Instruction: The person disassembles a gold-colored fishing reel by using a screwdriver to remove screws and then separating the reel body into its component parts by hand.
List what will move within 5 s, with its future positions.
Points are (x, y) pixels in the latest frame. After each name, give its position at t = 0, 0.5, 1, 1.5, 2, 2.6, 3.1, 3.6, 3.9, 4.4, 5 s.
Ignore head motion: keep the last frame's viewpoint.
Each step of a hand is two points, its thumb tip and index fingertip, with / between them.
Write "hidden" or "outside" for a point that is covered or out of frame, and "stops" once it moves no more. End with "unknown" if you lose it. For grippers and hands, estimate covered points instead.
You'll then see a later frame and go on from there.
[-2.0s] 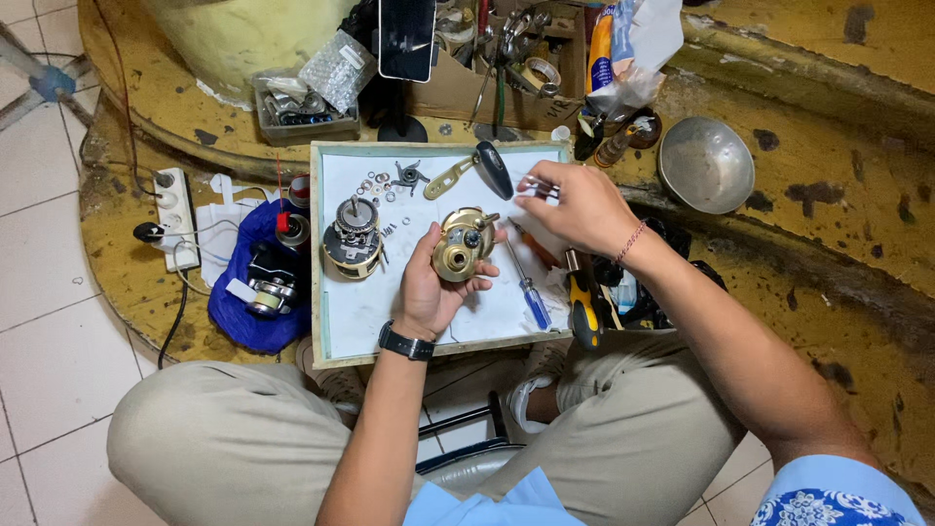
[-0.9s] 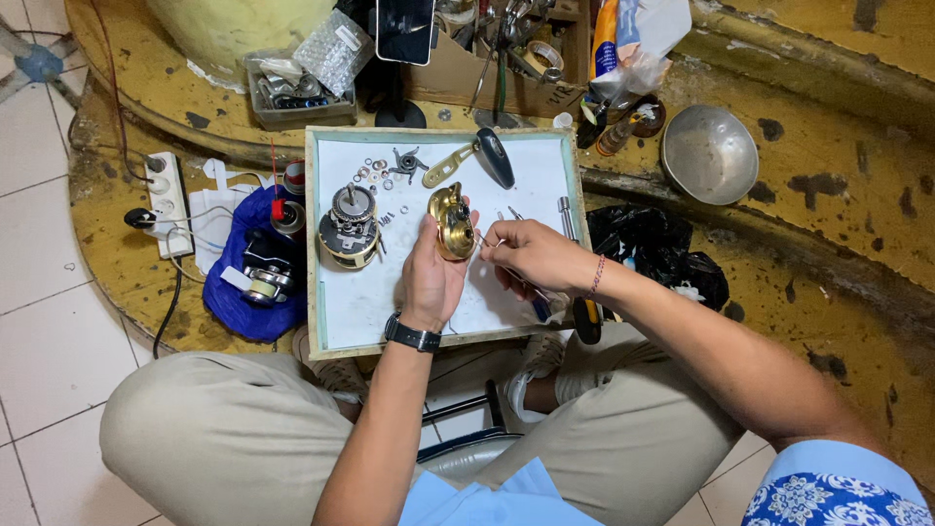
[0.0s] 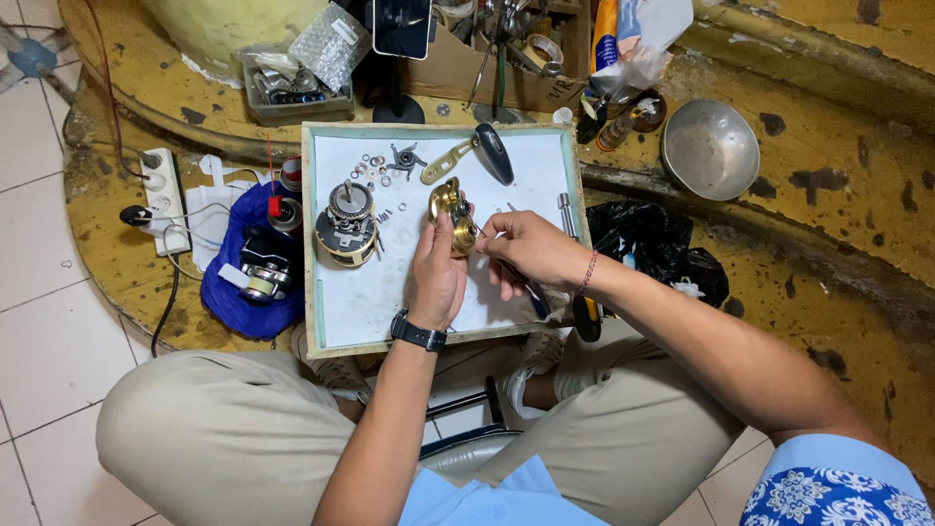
gold reel side plate: (451, 219) (453, 219) (451, 219) (452, 218) (451, 220) (455, 230) (456, 232) (458, 231) (456, 230) (451, 222) (480, 192)
metal tweezers: (497, 256) (498, 256) (497, 255) (498, 255) (496, 242) (490, 242) (482, 258) (488, 245) (492, 237) (486, 216) (518, 176)
left hand: (443, 214)/(450, 200) (442, 215)/(454, 198) (441, 216)/(449, 199) (443, 217)/(451, 207) (439, 215)/(447, 201) (426, 207)/(463, 194) (420, 207)/(470, 203) (423, 208)/(471, 206) (423, 206)/(462, 200) (434, 217)/(450, 201) (476, 228)/(463, 201)
right hand: (479, 247)/(480, 257) (483, 241)/(482, 254) (477, 244)/(478, 255) (476, 243)/(479, 256) (479, 244)/(483, 259) (491, 244)/(488, 241) (486, 265)/(494, 276) (483, 260)/(494, 267) (491, 245)/(490, 245) (472, 236)/(470, 224) (505, 205)/(503, 194)

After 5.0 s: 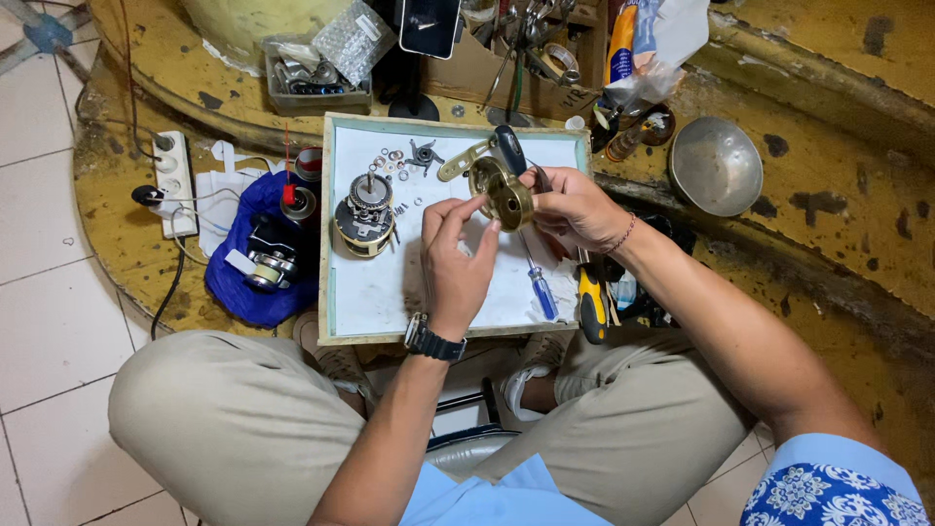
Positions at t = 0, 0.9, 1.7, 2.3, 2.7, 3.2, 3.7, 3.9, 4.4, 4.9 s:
gold reel side plate: (500, 191) (496, 211) (497, 212) (498, 214) (502, 230) (483, 216) stops
metal tweezers: (538, 178) (533, 193) (534, 192) (533, 193) (528, 195) (535, 165) (509, 209) (509, 210) (495, 209) (494, 208)
left hand: (494, 226)/(483, 199) (506, 230)/(501, 224) (505, 231)/(496, 228) (507, 233)/(495, 231) (490, 232)/(498, 201) (469, 219)/(467, 207) (465, 219)/(458, 212) (464, 218)/(458, 211) (463, 225)/(458, 214) (461, 225)/(456, 213)
right hand: (523, 206)/(521, 195) (520, 219)/(514, 211) (520, 220)/(514, 211) (521, 218)/(513, 210) (527, 225)/(511, 222) (529, 174)/(523, 176) (507, 214)/(504, 204) (507, 215)/(504, 208) (508, 220)/(508, 220) (503, 219)/(509, 222)

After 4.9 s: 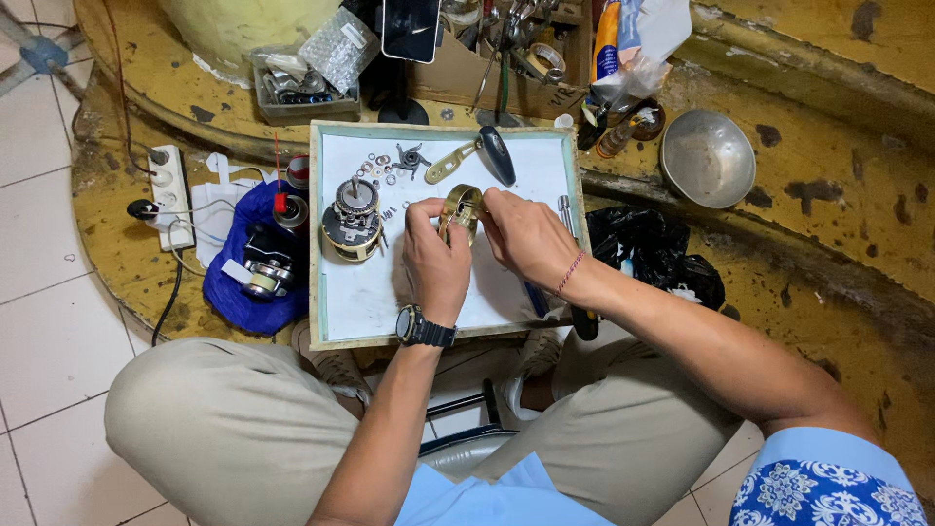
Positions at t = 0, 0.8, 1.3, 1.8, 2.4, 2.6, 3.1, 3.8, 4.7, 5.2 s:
gold reel side plate: (462, 215) (463, 216) (468, 213) (471, 219) (464, 226) (461, 226) (463, 233) (473, 239) (468, 249) (468, 249)
metal tweezers: (479, 209) (483, 207) (481, 211) (477, 209) (477, 208) (476, 208) (475, 212) (500, 199) (481, 217) (486, 200)
small silver roller bearing: hidden hidden hidden hidden hidden hidden hidden (479, 202) (468, 214) (456, 227)
left hand: (446, 227)/(441, 215) (452, 225)/(445, 217) (460, 227)/(453, 216) (454, 213)/(452, 212) (443, 212)/(449, 212) (441, 211)/(450, 212) (445, 214)/(451, 219) (458, 216)/(459, 231) (461, 222)/(465, 215) (451, 230)/(452, 224)
right hand: (489, 219)/(494, 222) (470, 217)/(473, 198) (474, 220)/(478, 201) (474, 222)/(476, 200) (471, 222)/(475, 202) (465, 222)/(472, 202) (464, 225)/(471, 209) (481, 210)/(492, 199) (466, 227)/(475, 213) (503, 202)/(497, 204)

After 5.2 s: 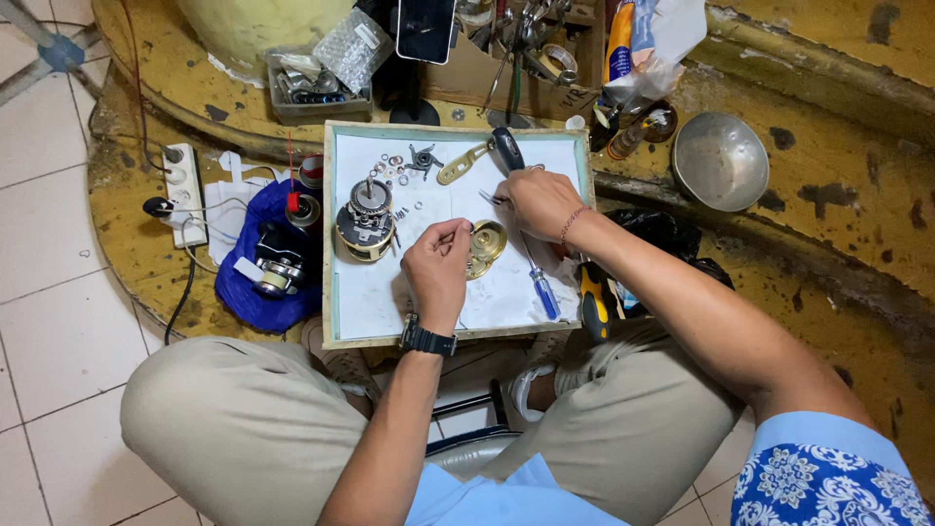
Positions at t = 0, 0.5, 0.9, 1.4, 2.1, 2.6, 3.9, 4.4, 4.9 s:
small metal sleeve: hidden hidden (377, 171) (481, 218) (477, 214) (479, 216) (479, 213) (481, 219) hidden
right hand: (515, 202)/(509, 204) (393, 176)/(402, 167) (390, 177)/(393, 170) (486, 215)/(481, 205) (483, 220)/(475, 207) (485, 222)/(483, 210) (486, 221)/(482, 213) (480, 231)/(479, 209) (481, 230)/(486, 219)

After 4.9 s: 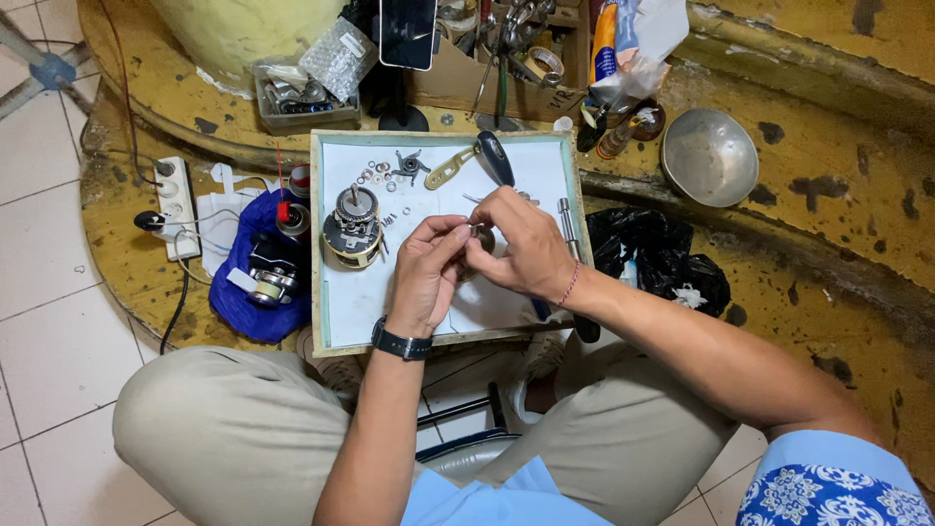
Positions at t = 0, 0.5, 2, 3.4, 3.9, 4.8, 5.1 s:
small silver roller bearing: (472, 231) (469, 232) (475, 235) (454, 224) (430, 193) (371, 178) (368, 178)
small metal sleeve: hidden hidden hidden (458, 224) (432, 194) hidden hidden
left hand: (464, 229)/(463, 219) (460, 227)/(464, 223) (470, 230)/(462, 228) (450, 226)/(446, 224) (428, 227)/(443, 244) (436, 232)/(446, 248) (426, 235)/(431, 231)
right hand: (467, 235)/(472, 225) (467, 237)/(475, 231) (471, 232)/(475, 231) (460, 234)/(453, 211) (434, 202)/(429, 182) (384, 180)/(379, 182) (474, 168)/(471, 165)

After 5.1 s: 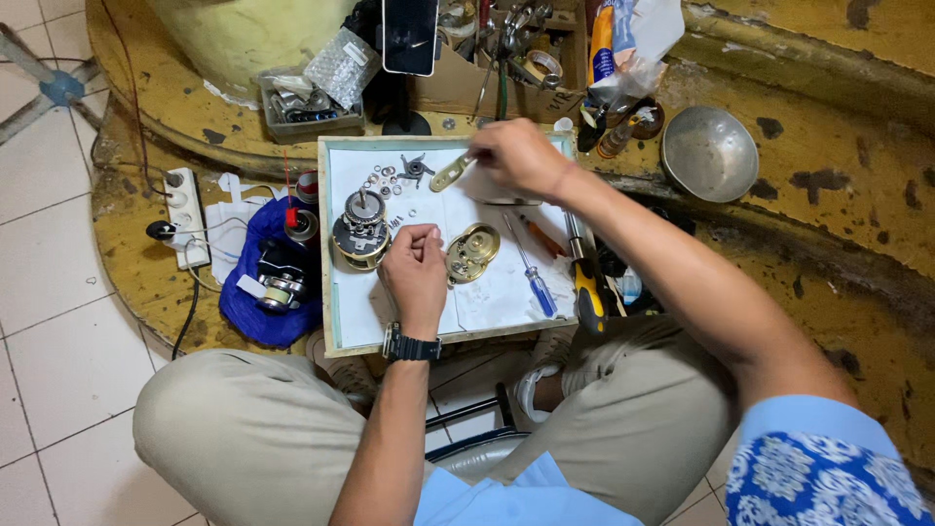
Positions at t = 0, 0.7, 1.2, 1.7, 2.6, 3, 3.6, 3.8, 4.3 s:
gold reel side plate: (472, 253) (471, 243) (466, 227) (471, 230) (458, 238) (435, 252) (435, 247) (443, 240) (466, 243)
blue-handled screwdriver: (532, 276) (532, 276) (532, 276) (532, 276) (532, 276) (532, 276) (534, 283) (553, 274) (552, 228)
left hand: (432, 235)/(436, 231) (443, 236)/(449, 233) (427, 225)/(434, 221) (427, 226)/(438, 225) (440, 227)/(441, 211) (410, 231)/(459, 211) (403, 233)/(446, 210) (423, 234)/(446, 209) (463, 245)/(437, 226)
right hand: (477, 169)/(473, 166) (546, 215)/(545, 217) (548, 267)/(546, 264) (544, 265)/(549, 262) (523, 242)/(525, 249) (545, 222)/(546, 226) (521, 284)/(540, 278) (532, 260)/(547, 262) (508, 230)/(511, 233)

